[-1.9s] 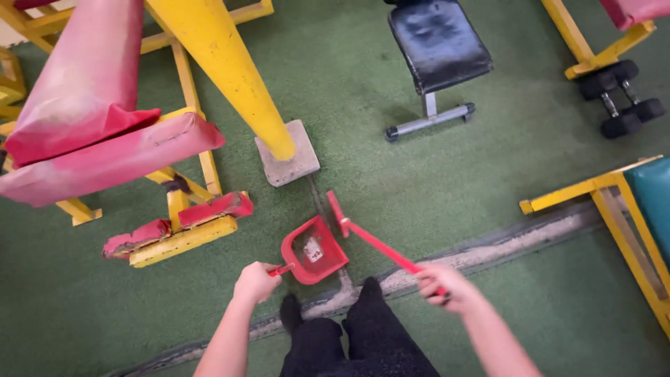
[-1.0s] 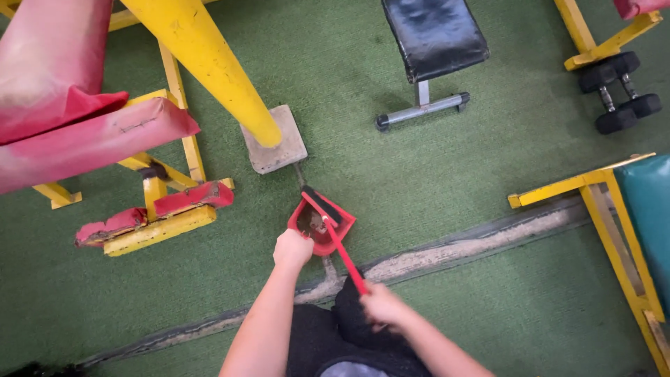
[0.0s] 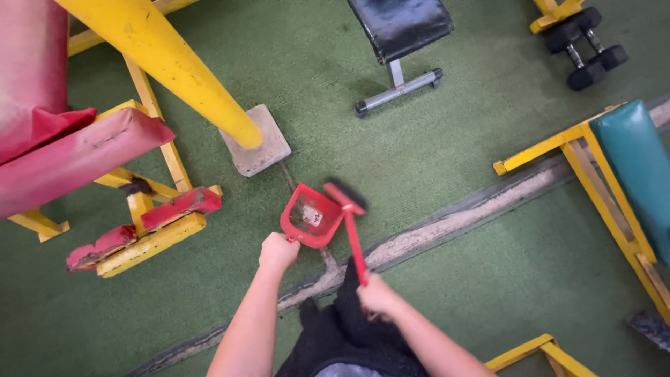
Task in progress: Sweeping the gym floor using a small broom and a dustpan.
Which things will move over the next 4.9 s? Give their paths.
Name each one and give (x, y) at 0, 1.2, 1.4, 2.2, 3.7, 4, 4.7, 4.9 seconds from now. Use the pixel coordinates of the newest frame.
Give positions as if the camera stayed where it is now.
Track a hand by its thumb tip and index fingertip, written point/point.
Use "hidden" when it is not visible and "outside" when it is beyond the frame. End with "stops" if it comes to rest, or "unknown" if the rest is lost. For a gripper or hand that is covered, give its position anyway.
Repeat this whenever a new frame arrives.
red dustpan with handle: (311, 217) (250, 281) (246, 281) (254, 274) (351, 163) (351, 162) (336, 169) (334, 171)
small red broom: (354, 239) (294, 302) (330, 290) (288, 298) (374, 191) (407, 159) (358, 186) (358, 166)
left hand: (298, 241)/(293, 244) (248, 292)/(244, 289) (248, 292)/(241, 289) (249, 292)/(248, 291) (339, 181)/(331, 187) (340, 179)/(333, 185) (329, 178)/(328, 188) (320, 187)/(320, 195)
right hand: (364, 289)/(359, 281) (333, 344)/(326, 331) (387, 320)/(379, 309) (318, 327)/(316, 320) (389, 241)/(389, 223) (454, 185)/(440, 180) (380, 225)/(372, 212) (390, 203)/(380, 193)

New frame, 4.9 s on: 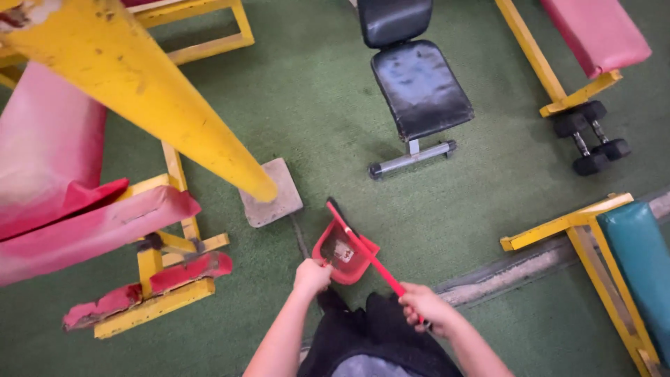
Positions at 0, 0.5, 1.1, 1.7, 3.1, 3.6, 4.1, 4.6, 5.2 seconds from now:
red dustpan with handle: (344, 252) (332, 235) (319, 227) (316, 233) (324, 290) (334, 311) (333, 321) (338, 308) (346, 244)
small red broom: (371, 257) (368, 206) (363, 131) (359, 219) (381, 202) (376, 302) (372, 284) (389, 284) (377, 143)
left hand: (329, 269)/(328, 276) (309, 270)/(309, 267) (316, 261)/(312, 259) (320, 262)/(317, 265) (324, 335)/(316, 331) (342, 329)/(340, 331) (342, 330)/(338, 333) (344, 335)/(340, 336) (339, 276)/(334, 277)
right hand: (401, 304)/(390, 287) (396, 238)/(387, 228) (382, 157)/(379, 158) (411, 227)/(389, 221) (433, 226)/(414, 213) (432, 314)/(408, 307) (412, 306)/(400, 302) (431, 273)/(412, 272) (412, 163)/(404, 164)

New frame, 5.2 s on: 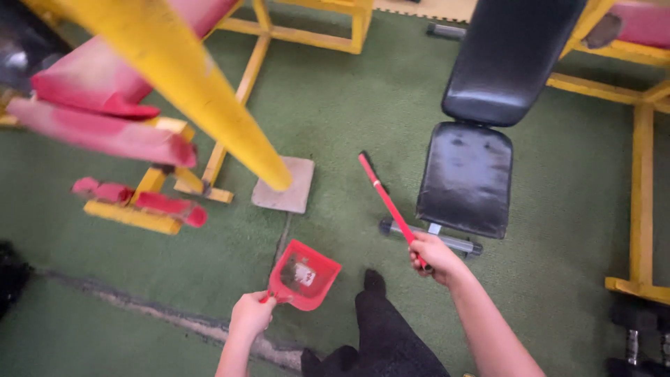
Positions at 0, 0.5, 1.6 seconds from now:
red dustpan with handle: (304, 275) (358, 216) (370, 211)
small red broom: (392, 207) (398, 221) (408, 228)
left hand: (274, 298)/(274, 294) (326, 245)/(319, 240) (349, 233)/(344, 236)
right hand: (410, 248)/(404, 242) (401, 274)/(401, 253) (430, 290)/(428, 261)

